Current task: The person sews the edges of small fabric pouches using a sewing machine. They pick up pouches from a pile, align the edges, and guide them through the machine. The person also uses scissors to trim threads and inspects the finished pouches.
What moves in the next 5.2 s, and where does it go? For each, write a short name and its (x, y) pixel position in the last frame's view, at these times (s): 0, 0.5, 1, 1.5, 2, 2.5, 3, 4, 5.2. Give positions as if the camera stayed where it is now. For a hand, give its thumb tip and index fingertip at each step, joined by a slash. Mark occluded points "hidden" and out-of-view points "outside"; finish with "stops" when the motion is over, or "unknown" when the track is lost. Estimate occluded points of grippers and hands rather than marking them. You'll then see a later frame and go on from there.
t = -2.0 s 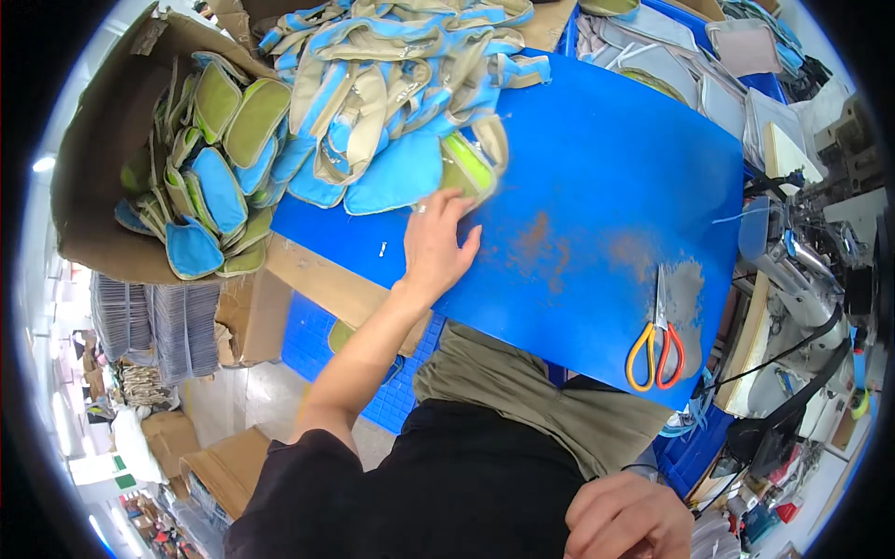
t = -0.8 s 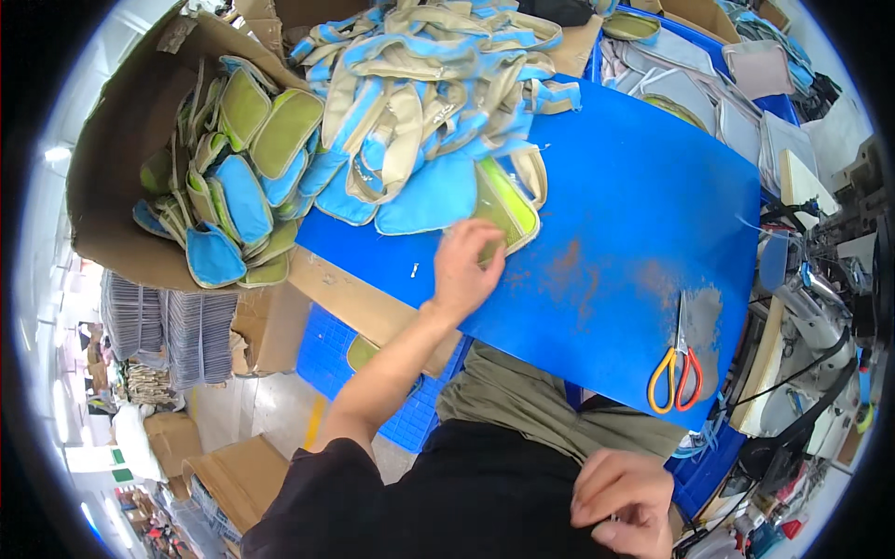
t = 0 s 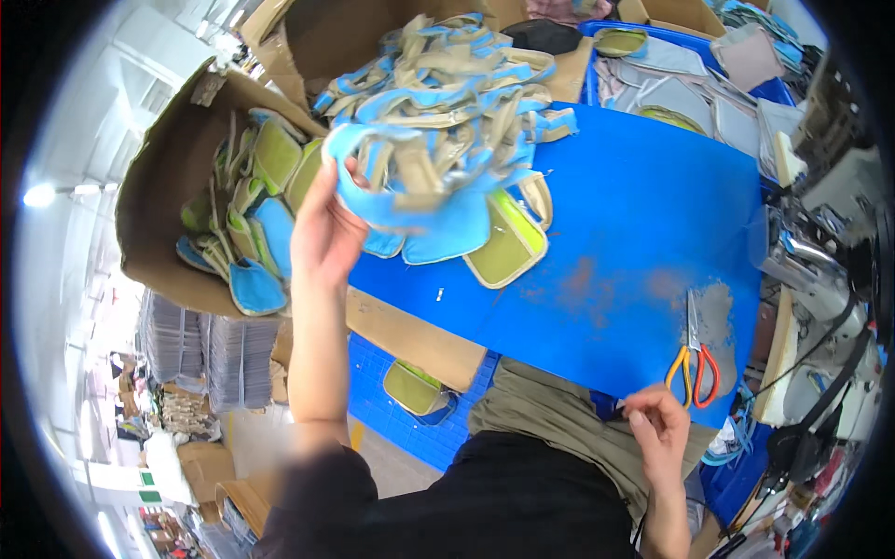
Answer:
green and blue pouch panel: (506, 242) (506, 242) (506, 242) (506, 242) (506, 242) (506, 242) (506, 242) (506, 242) (508, 294)
blue and beige zipper loop: (406, 182) (634, 354) (620, 348) (611, 331) (617, 329) (650, 332) (646, 334) (639, 341) (616, 384)
left hand: (325, 169)/(344, 159) (626, 406)/(646, 381) (592, 270)/(633, 262) (568, 217)/(604, 216) (557, 207)/(595, 205) (646, 322)/(666, 317) (637, 318)/(658, 309) (644, 318)/(654, 296) (477, 321)/(463, 302)
right hand: (632, 418)/(633, 402) (639, 383)/(669, 333) (606, 426)/(609, 411) (613, 430)/(625, 420) (641, 431)/(651, 426) (647, 383)/(658, 368) (648, 379)/(658, 372) (658, 379)/(667, 377) (602, 450)/(605, 440)

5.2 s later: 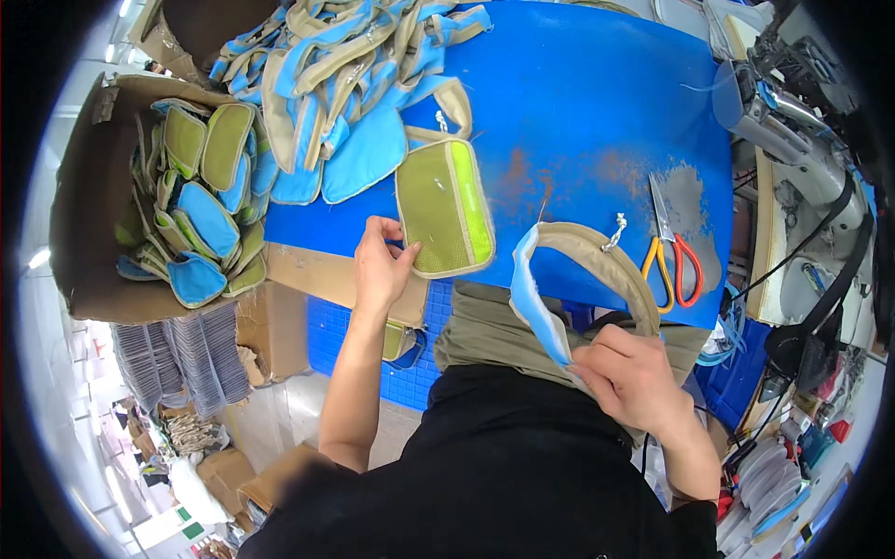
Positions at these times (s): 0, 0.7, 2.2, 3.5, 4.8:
green and blue pouch panel: (443, 208) (411, 194) (643, 198) (641, 242) (673, 264)
blue and beige zipper loop: (580, 291) (577, 317) (618, 250) (623, 278) (649, 306)
left hand: (416, 246)/(396, 228) (371, 254)/(374, 247) (619, 235)/(606, 216) (603, 233)/(586, 231) (653, 259)/(637, 244)
right hand: (579, 372)/(580, 360) (564, 399)/(566, 391) (660, 271)/(665, 265) (663, 284)/(689, 306) (686, 320)/(689, 282)

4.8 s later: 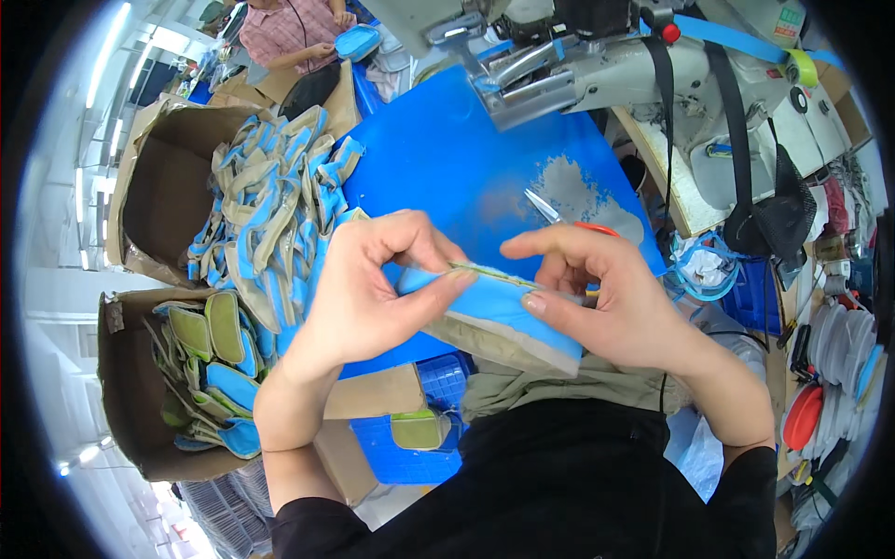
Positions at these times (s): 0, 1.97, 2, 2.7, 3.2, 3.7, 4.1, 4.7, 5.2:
green and blue pouch panel: (489, 274) (521, 198) (522, 199) (523, 190) (510, 163) (520, 175) (516, 171) (518, 180) (519, 184)
blue and beige zipper loop: (482, 314) (462, 153) (462, 154) (476, 140) (467, 120) (485, 175) (480, 165) (481, 173) (483, 173)
left hand: (464, 282)/(434, 284) (402, 9)/(423, 12) (404, 9)/(423, 12) (495, 109)/(490, 110) (489, 130)/(475, 111) (486, 205)/(506, 189) (471, 179)/(497, 169) (490, 214)/(508, 185) (494, 218)/(511, 192)
right hand: (533, 304)/(523, 275) (498, 115)/(490, 120) (498, 115)/(490, 119) (515, 136)/(500, 133) (515, 125)/(508, 120) (529, 204)/(509, 210) (521, 209)/(527, 211) (497, 104)/(496, 140) (490, 114)/(488, 145)

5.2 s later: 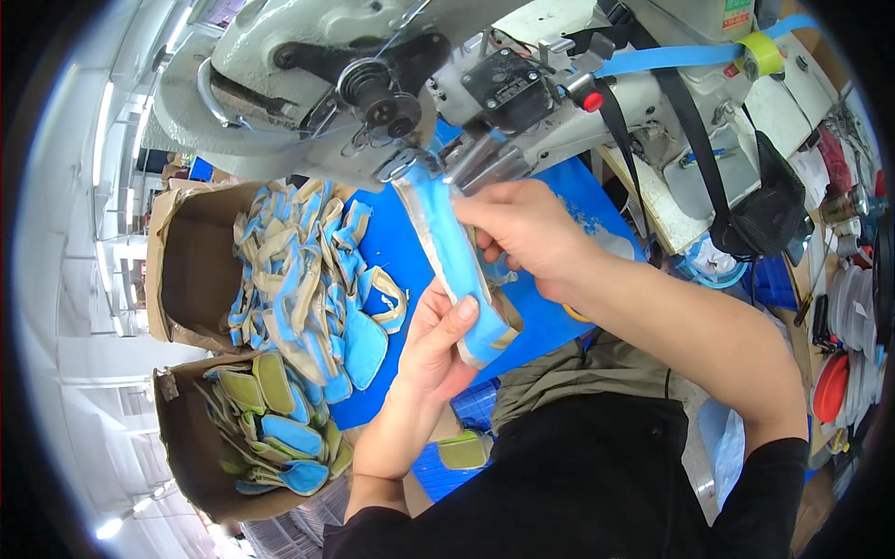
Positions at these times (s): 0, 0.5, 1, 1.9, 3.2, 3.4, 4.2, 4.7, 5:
green and blue pouch panel: (487, 266) (486, 251) (487, 253) (477, 227) (468, 218) (474, 214) (458, 213) (487, 217) (487, 217)
blue and beige zipper loop: (456, 263) (460, 265) (457, 269) (448, 234) (445, 235) (449, 230) (430, 241) (461, 230) (468, 245)
left hand: (465, 306)/(483, 271) (492, 321)/(502, 298) (445, 260)/(436, 238) (472, 253)/(470, 230) (462, 233)/(452, 218) (470, 240)/(466, 219) (434, 218)/(420, 208) (463, 244)/(469, 220) (459, 229)/(461, 204)
right hand: (452, 211)/(460, 230) (492, 292)/(499, 288) (490, 312)/(509, 329) (476, 252)/(480, 236) (463, 231)/(471, 215) (470, 230)/(475, 214) (463, 222)/(473, 204) (479, 228)/(474, 203) (482, 224)/(471, 204)

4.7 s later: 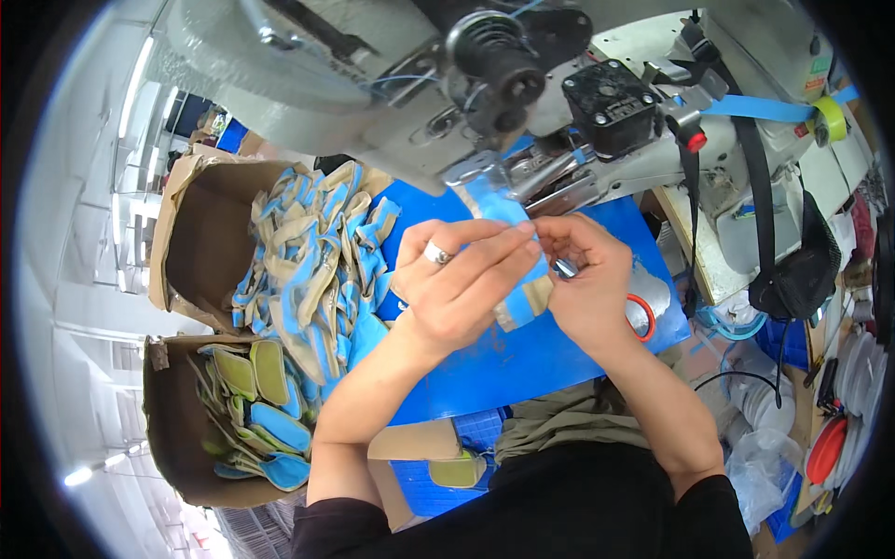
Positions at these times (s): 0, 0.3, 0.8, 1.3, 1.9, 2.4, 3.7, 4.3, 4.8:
green and blue pouch panel: (541, 245) (543, 245) (536, 257) (528, 275) (534, 265) (528, 274) (529, 233) (513, 256) (513, 247)
blue and beige zipper loop: (510, 254) (518, 273) (512, 277) (488, 289) (506, 286) (476, 280) (501, 262) (451, 256) (470, 273)
left hand: (512, 271)/(526, 246) (511, 254)/(520, 227) (508, 265)/(511, 238) (510, 274)/(506, 238) (528, 305)/(526, 269) (504, 269)/(502, 253) (518, 278)/(514, 231) (458, 216)/(463, 220) (505, 269)/(484, 228)
right hand: (527, 254)/(528, 226) (535, 251)/(525, 227) (532, 278)/(526, 249) (527, 293)/(523, 259) (533, 299)/(527, 258) (536, 293)/(529, 256) (524, 252)/(518, 224) (516, 259)/(513, 229) (517, 261)/(513, 233)

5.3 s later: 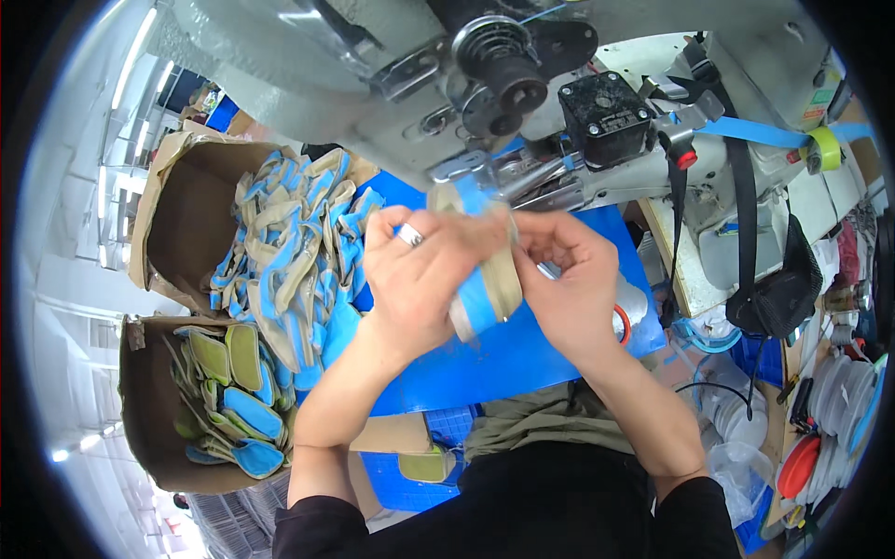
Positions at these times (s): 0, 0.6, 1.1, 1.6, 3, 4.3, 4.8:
green and blue pouch panel: (513, 232) (508, 256) (509, 251) (526, 266) (538, 258) (548, 258) (535, 272)
blue and beige zipper loop: (480, 266) (475, 243) (471, 230) (488, 262) (479, 238) (491, 224) (489, 269)
left hand: (490, 268)/(493, 240) (469, 234)/(482, 218) (499, 240)/(484, 206) (510, 227)/(486, 184) (456, 244)/(459, 224) (511, 289)/(510, 263) (508, 298)/(515, 270)
right hand: (502, 247)/(504, 225) (503, 247)/(517, 231) (504, 249)/(515, 239) (513, 259)/(516, 235) (543, 297)/(548, 269) (578, 307)/(583, 275) (547, 308)/(542, 289)

